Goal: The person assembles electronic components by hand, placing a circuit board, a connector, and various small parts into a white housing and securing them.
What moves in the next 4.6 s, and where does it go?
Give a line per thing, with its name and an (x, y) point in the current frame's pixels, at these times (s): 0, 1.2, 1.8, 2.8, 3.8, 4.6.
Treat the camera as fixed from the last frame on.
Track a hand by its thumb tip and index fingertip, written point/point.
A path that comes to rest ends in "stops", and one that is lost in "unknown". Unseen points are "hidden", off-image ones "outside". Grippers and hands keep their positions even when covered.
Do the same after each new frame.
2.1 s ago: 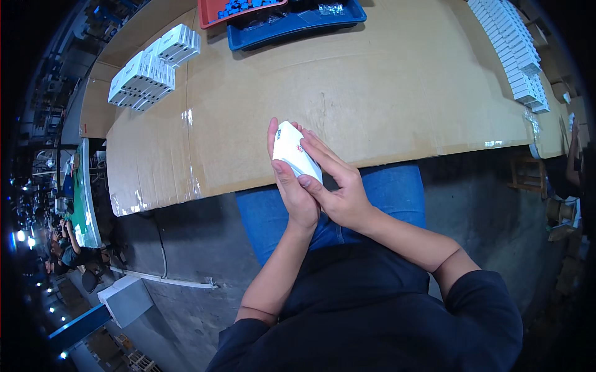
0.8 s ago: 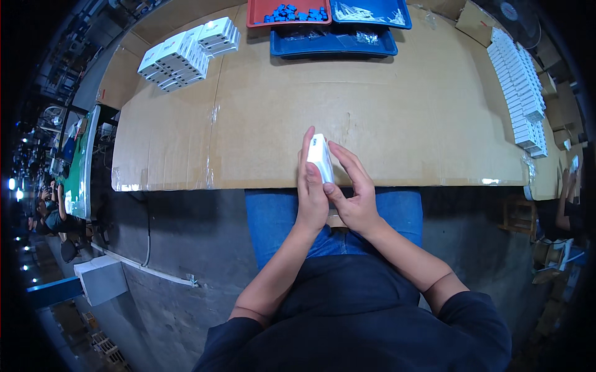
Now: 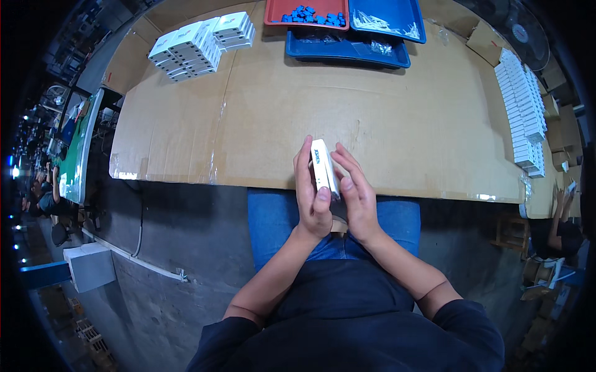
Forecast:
white square housing base with ribbed interior: (320, 167) (317, 188) (316, 163) (345, 168) (325, 158) (326, 163)
flat white square cover plate: (329, 168) (324, 186) (326, 166) (352, 166) (334, 161) (333, 164)
left hand: (322, 187)/(307, 141) (311, 204)/(312, 157) (307, 165)/(315, 138) (342, 171)/(341, 152) (329, 161)/(337, 155) (320, 150)/(338, 161)
right hand: (342, 181)/(336, 152) (324, 194)/(324, 164) (334, 189)/(337, 151) (369, 166)/(351, 143) (341, 182)/(342, 156) (354, 164)/(342, 156)

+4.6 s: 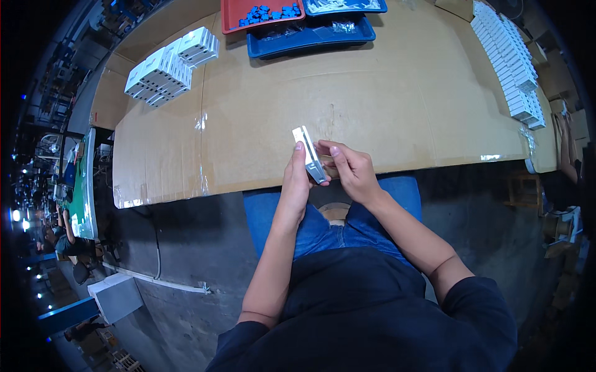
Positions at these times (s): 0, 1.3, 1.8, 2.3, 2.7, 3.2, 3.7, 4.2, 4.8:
white square housing base with ribbed interior: (305, 153) (304, 152) (300, 161) (306, 169) (303, 183) (312, 179) (301, 172) (329, 199) (321, 193)
flat white square cover plate: (313, 153) (314, 155) (310, 162) (313, 166) (312, 181) (323, 178) (314, 167) (339, 200) (332, 194)
left hand: (296, 143)/(319, 149) (307, 171)/(292, 126) (303, 186)/(290, 131) (328, 192)/(286, 136) (315, 219)/(294, 153) (310, 203)/(305, 142) (273, 160)/(307, 137) (310, 167)/(344, 169) (303, 168)/(336, 170)
right hand: (333, 149)/(321, 143) (317, 185)/(316, 150) (318, 190)/(313, 156) (312, 175)/(311, 147) (310, 199)/(311, 152) (323, 184)/(322, 145) (318, 201)/(324, 145) (331, 227)/(324, 174) (325, 213)/(315, 169)

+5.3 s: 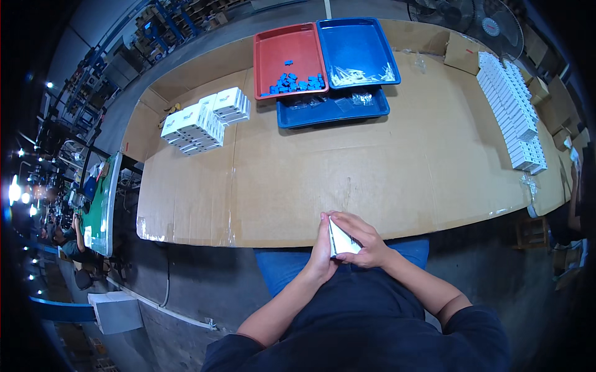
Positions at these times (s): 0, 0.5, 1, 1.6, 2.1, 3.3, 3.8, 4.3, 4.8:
white square housing base with ribbed interior: (334, 239) (322, 211) (323, 217) (327, 212) (336, 234) (320, 210) (315, 171) stops
flat white square cover plate: (344, 240) (328, 208) (328, 214) (336, 211) (346, 234) (360, 211) (354, 164) stops
left hand: (320, 215)/(347, 217) (337, 226)/(316, 187) (329, 232)/(319, 193) (335, 233)/(316, 192) (323, 214)/(350, 210) (320, 243)/(322, 223) (328, 202)/(320, 185) (327, 202)/(315, 184) (323, 202)/(313, 186)
right hand: (336, 259)/(332, 219) (331, 217)/(327, 200) (329, 219)/(325, 195) (341, 217)/(334, 202) (338, 254)/(341, 211) (360, 236)/(363, 223) (355, 167)/(358, 163) (354, 103)/(364, 102) (356, 116)/(351, 120)

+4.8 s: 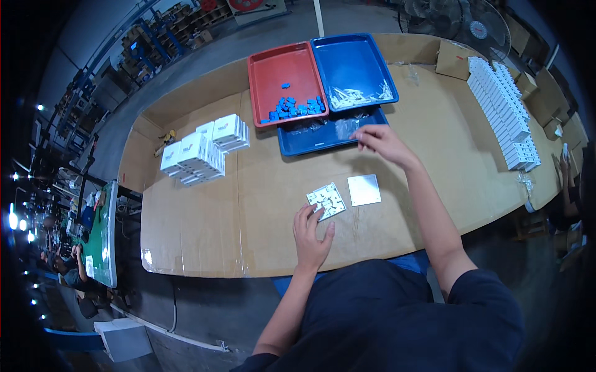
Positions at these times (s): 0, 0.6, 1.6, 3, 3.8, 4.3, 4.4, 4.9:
small clear plastic bag: (346, 129) (323, 205) (337, 200) (337, 220) stops
left hand: (332, 225)/(321, 211) (305, 201)/(317, 188) (341, 214)/(328, 197) (326, 208)/(344, 210) stops
right hand: (358, 138)/(353, 142) (345, 208)/(339, 211) (350, 200)/(346, 191) (343, 209)/(337, 214) (333, 206)/(327, 220) (331, 202)/(339, 224) (331, 199)/(339, 223) (330, 201)/(334, 223)

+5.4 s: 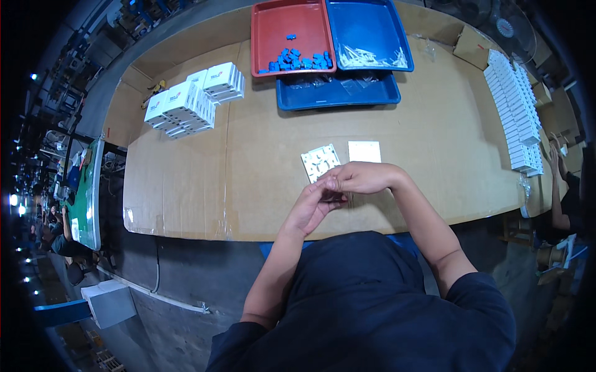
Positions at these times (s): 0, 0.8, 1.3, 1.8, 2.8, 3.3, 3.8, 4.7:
small clear plastic bag: (331, 193) (319, 192) (318, 191) (318, 190) (333, 190) (335, 190) (337, 190) (335, 196)
small white plastic peg: hidden hidden hidden hidden (367, 106) (352, 171) (338, 174) hidden
left hand: (323, 178)/(338, 179) (307, 179)/(330, 179) (305, 178)/(328, 178) (306, 179)/(328, 179) (318, 178)/(341, 177) (323, 175)/(347, 179) (326, 174)/(347, 178) (329, 179)/(347, 179)
right hand: (325, 183)/(322, 188) (373, 77)/(375, 76) (399, 56)/(395, 53) (398, 61)/(396, 61) (372, 107)/(370, 108) (358, 169)/(354, 165) (349, 176)/(344, 173) (329, 186)/(333, 196)

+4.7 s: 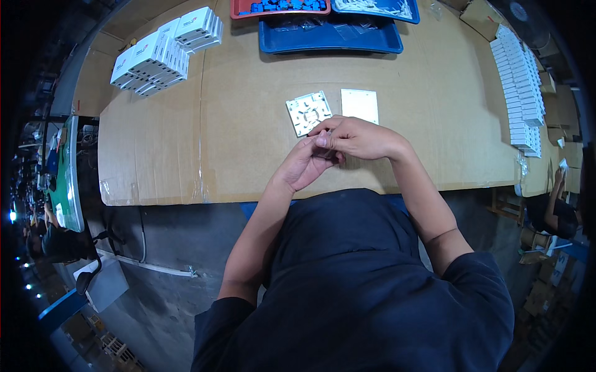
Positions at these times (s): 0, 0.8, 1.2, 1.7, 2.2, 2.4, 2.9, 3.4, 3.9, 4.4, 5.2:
small white plastic peg: hidden hidden hidden hidden hidden hidden (389, 13) (389, 3) outside (387, 10) (343, 108)
right hand: (319, 138)/(322, 150) (320, 137)/(323, 147) (323, 139)/(321, 142) (378, 45)/(375, 44) (401, 11)/(395, 7) (397, 15)/(393, 12) (394, 15)/(393, 13) (389, 6)/(390, 6) (402, 2)/outside (395, 18)/(382, 17) (350, 110)/(344, 104)

